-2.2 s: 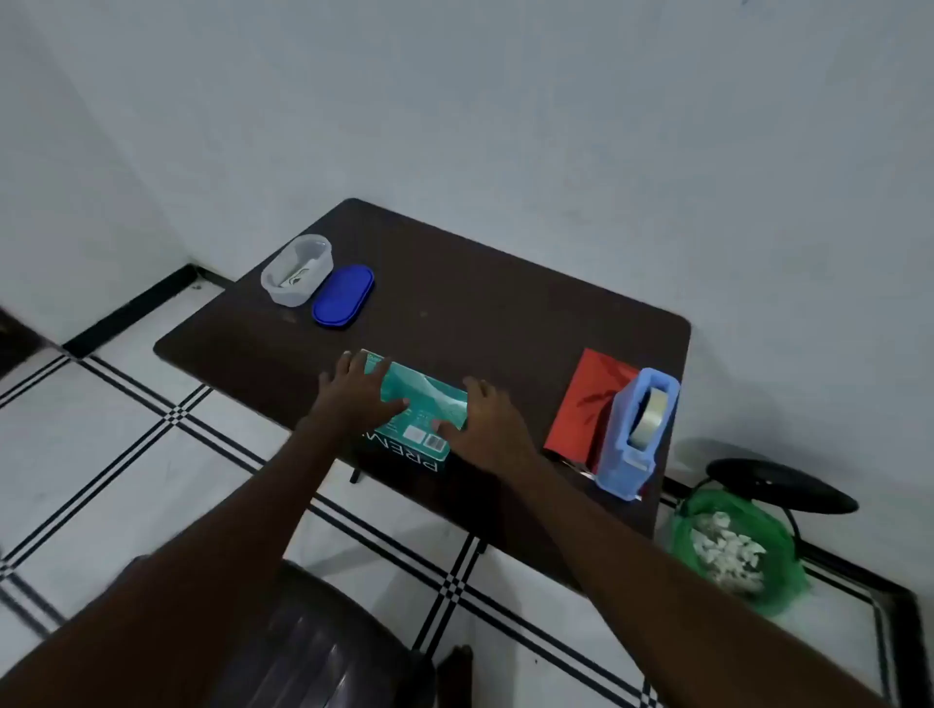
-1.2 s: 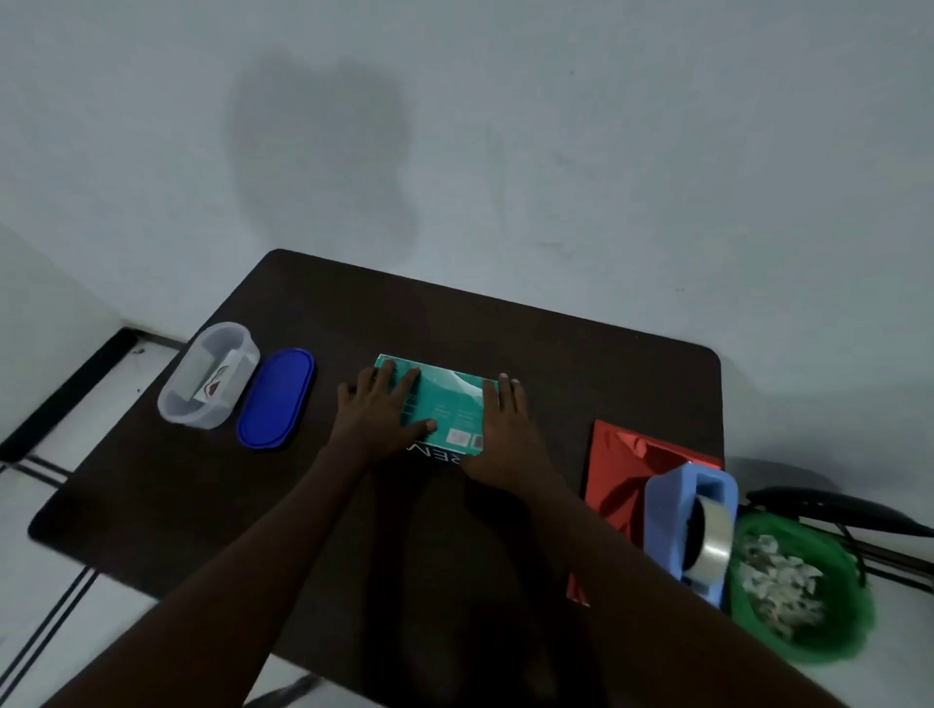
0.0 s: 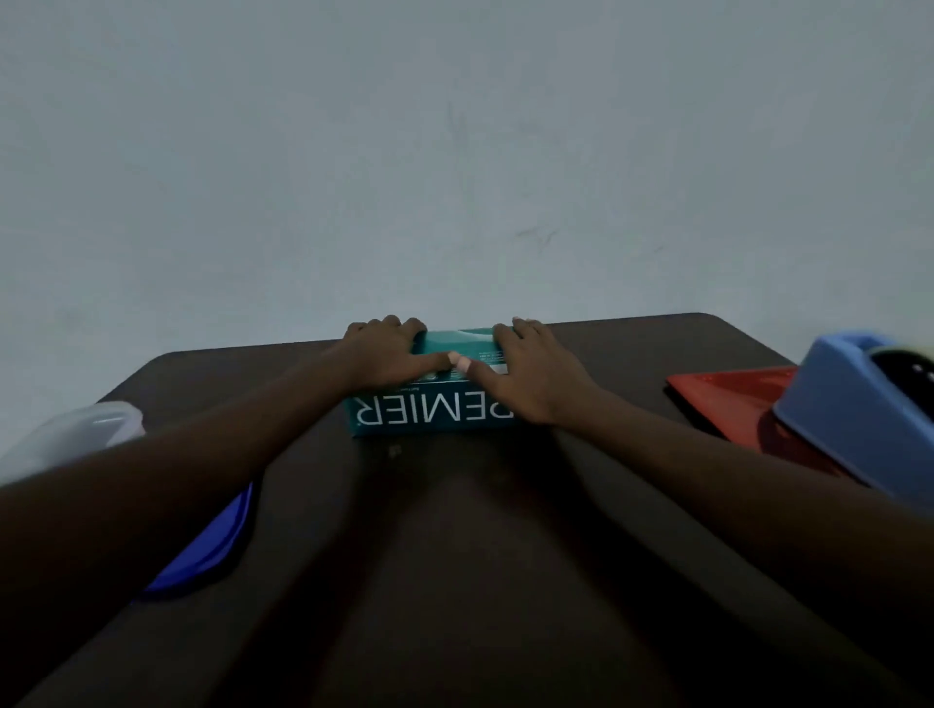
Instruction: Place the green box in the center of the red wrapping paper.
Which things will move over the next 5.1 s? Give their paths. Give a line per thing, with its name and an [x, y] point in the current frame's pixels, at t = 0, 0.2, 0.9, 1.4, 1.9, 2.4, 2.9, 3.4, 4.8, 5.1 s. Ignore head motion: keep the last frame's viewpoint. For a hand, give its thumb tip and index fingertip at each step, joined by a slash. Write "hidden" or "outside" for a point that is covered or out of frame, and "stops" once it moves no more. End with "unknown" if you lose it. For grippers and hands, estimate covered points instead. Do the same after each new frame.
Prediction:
green Premier box: [445, 384] [451, 426] [112, 702] outside outside outside stops
red and silver wrapping paper: [744, 409] [744, 409] [744, 409] [744, 409] [744, 409] [744, 409] [744, 409] [747, 435] [551, 449] [525, 453]
blue tape dispenser: [864, 416] [864, 416] [864, 416] [864, 416] [864, 416] [864, 416] [888, 437] [887, 438] [671, 416] [720, 442]
left hand: [455, 355]/[419, 333] [454, 392]/[399, 378] [89, 660]/[52, 569] outside outside [505, 381]/[499, 439] [803, 419]/[733, 457] [731, 448]/[724, 444] [570, 488]/[534, 459] [501, 419]/[494, 420]
right hand: [463, 354]/[501, 329] [509, 387]/[575, 371] [167, 648]/[295, 514] outside/[51, 651] outside/[75, 597] [600, 446]/[623, 501] outside outside [695, 423]/[696, 393] [559, 461]/[557, 480]

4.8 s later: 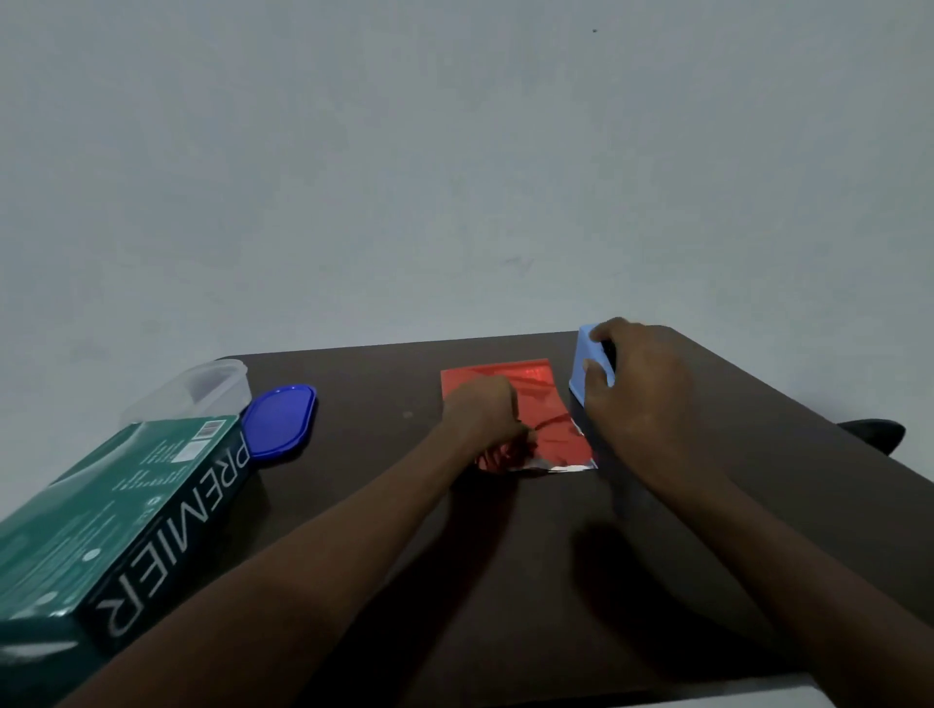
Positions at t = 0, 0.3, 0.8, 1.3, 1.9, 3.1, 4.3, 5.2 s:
red and silver wrapping paper: [522, 413] [499, 409] [462, 384] [472, 377] [452, 347] [458, 443] [451, 456] [434, 456]
blue tape dispenser: [591, 368] [621, 383] stops
left hand: [531, 431]/[508, 415] [482, 381]/[477, 382] [349, 349]/[353, 329] [453, 306]/[452, 335] [381, 374]/[380, 372] [349, 305]/[379, 292] [430, 406]/[396, 380] [392, 397]/[367, 377]
right hand: [596, 363]/[599, 346] [518, 401]/[516, 412] [491, 406]/[485, 399] [490, 385]/[489, 383] [492, 389]/[470, 369] [391, 417]/[398, 380] [453, 411]/[474, 385] [446, 402]/[462, 380]

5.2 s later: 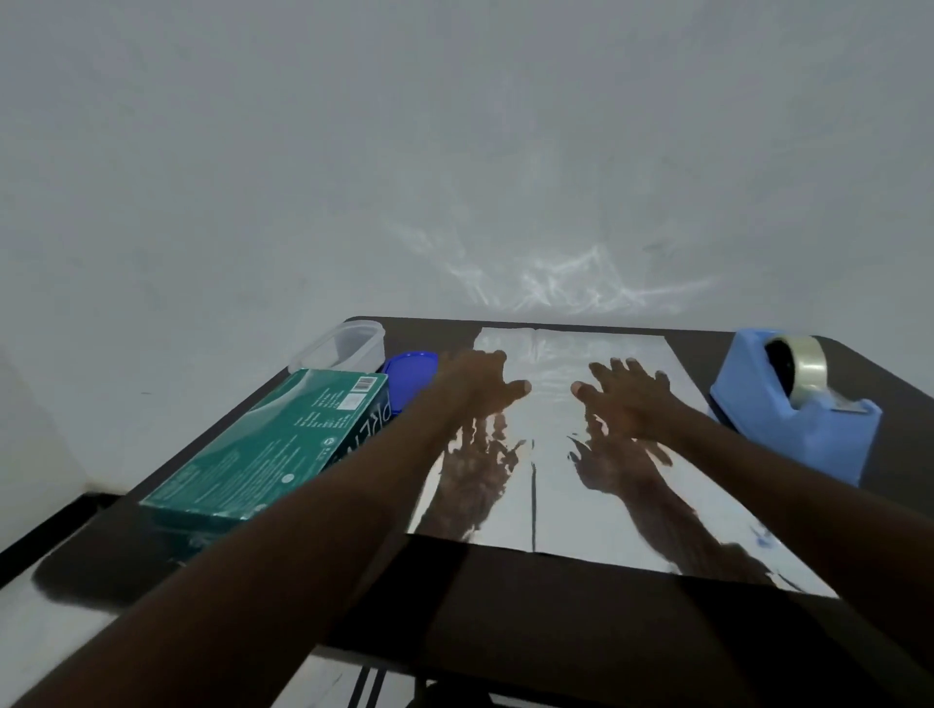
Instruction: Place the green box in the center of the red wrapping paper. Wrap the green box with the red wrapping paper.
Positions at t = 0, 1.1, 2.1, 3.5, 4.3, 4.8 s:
green Premier box: [270, 450] [418, 408] [593, 370] stops
red and silver wrapping paper: [569, 445] [589, 464] [589, 464] [575, 473] [572, 448] [573, 445]
left hand: [525, 379]/[498, 355] [491, 395]/[450, 318] [566, 383]/[525, 335] [502, 333]/[493, 343] [509, 310]/[518, 296] [493, 314]/[486, 329]
right hand: [578, 391]/[592, 370] [484, 329]/[487, 345] [655, 356]/[664, 374] [543, 391]/[572, 338] [542, 389]/[571, 338] [541, 388]/[579, 337]

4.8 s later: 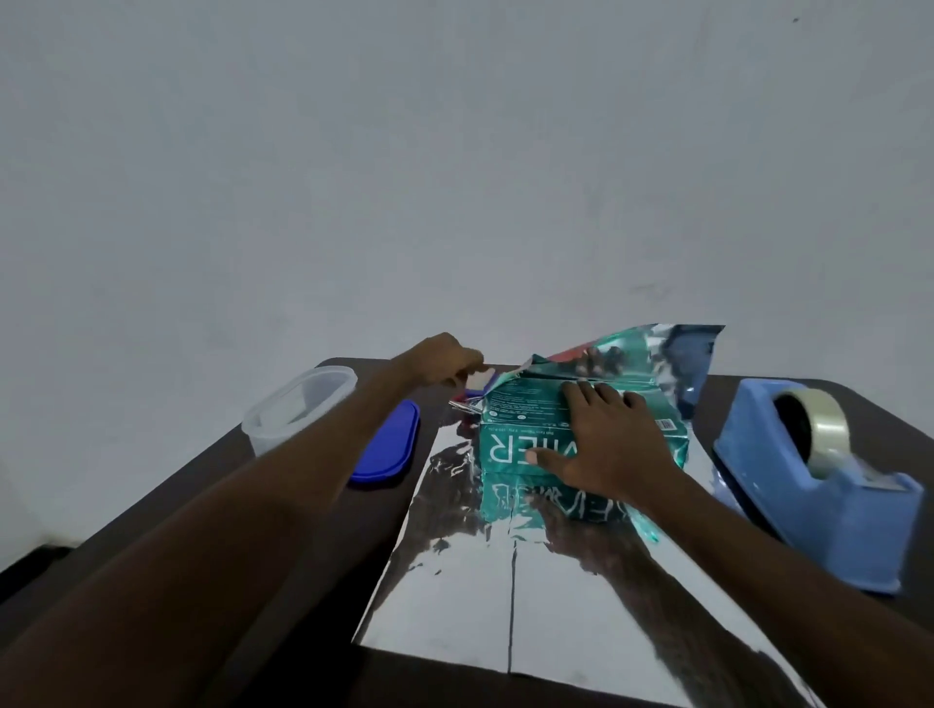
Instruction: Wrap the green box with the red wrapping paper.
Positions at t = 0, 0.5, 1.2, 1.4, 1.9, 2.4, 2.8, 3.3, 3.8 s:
green Premier box: [581, 428] [581, 427] [570, 442] [566, 444] [563, 446] [561, 450] [562, 450] [566, 451] [572, 449]
red and silver wrapping paper: [562, 518] [562, 520] [583, 536] [584, 535] [579, 537] [577, 541] [575, 538] [578, 536] [578, 527]
left hand: [474, 361]/[466, 378] [489, 381]/[529, 379] [523, 426]/[521, 403] [520, 429]/[517, 412] [521, 421]/[520, 417] [520, 417]/[519, 421] [528, 426]/[535, 412] [531, 422]/[533, 421] [533, 422]/[531, 423]
right hand: [526, 449]/[569, 388] [525, 451]/[566, 390] [580, 434]/[598, 405] [600, 434]/[608, 435] [605, 432]/[616, 448] [620, 431]/[613, 446] [621, 439]/[608, 443] [644, 446]/[617, 443] [645, 440]/[626, 447]

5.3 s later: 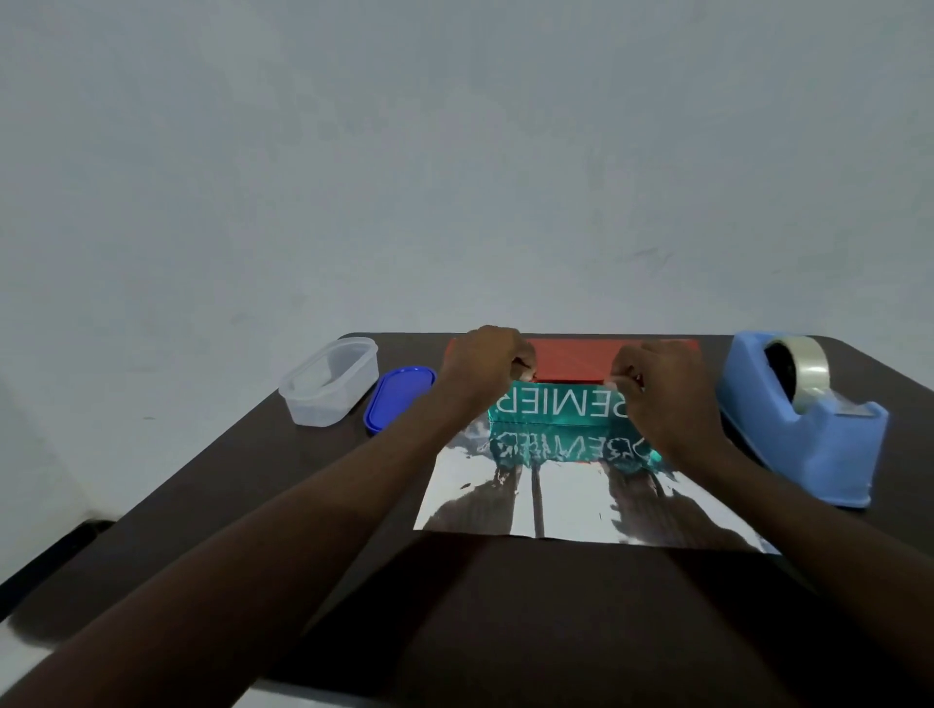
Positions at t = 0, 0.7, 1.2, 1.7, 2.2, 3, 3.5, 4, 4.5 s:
green Premier box: [569, 400] [575, 401] [575, 400] [576, 397] [582, 399] [598, 395] stops
red and silver wrapping paper: [572, 455] [577, 456] [577, 455] [579, 451] [581, 449] [601, 443] stops
left hand: [518, 370]/[530, 376] [505, 394]/[511, 391] [488, 399]/[507, 385] [496, 395]/[498, 396] [566, 367]/[571, 361] [578, 374]/[580, 376] stops
right hand: [616, 377]/[620, 384] [631, 380]/[627, 385] [624, 379]/[624, 379] [646, 380]/[638, 386] [651, 377]/[633, 386] [769, 343]/[793, 359] [879, 400]/[884, 396] [846, 410]/[871, 399] [904, 393]/[906, 418]

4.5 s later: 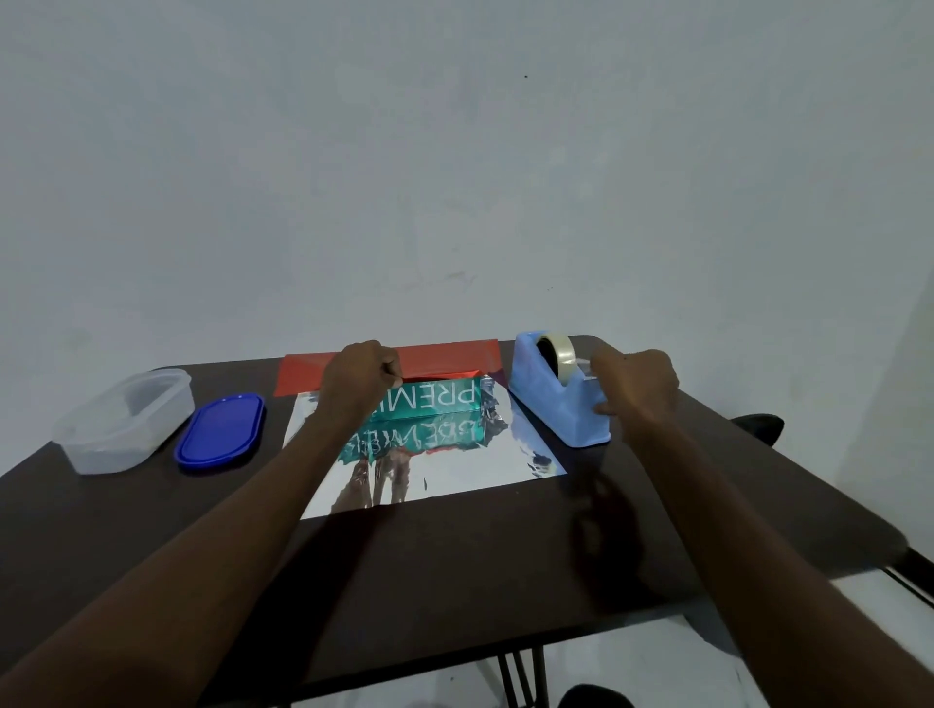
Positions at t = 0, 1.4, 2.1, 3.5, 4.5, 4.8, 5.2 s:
green Premier box: [419, 397] [420, 398] [416, 396] [404, 401] stops
piece of clear tape: [585, 366] [594, 394] [552, 424] [409, 378] stops
right hand: [597, 364]/[600, 380] [592, 405]/[595, 422] [553, 424]/[550, 430] [410, 378]/[423, 371] [422, 375]/[418, 367] [411, 371]/[405, 369] [424, 380]/[420, 373]

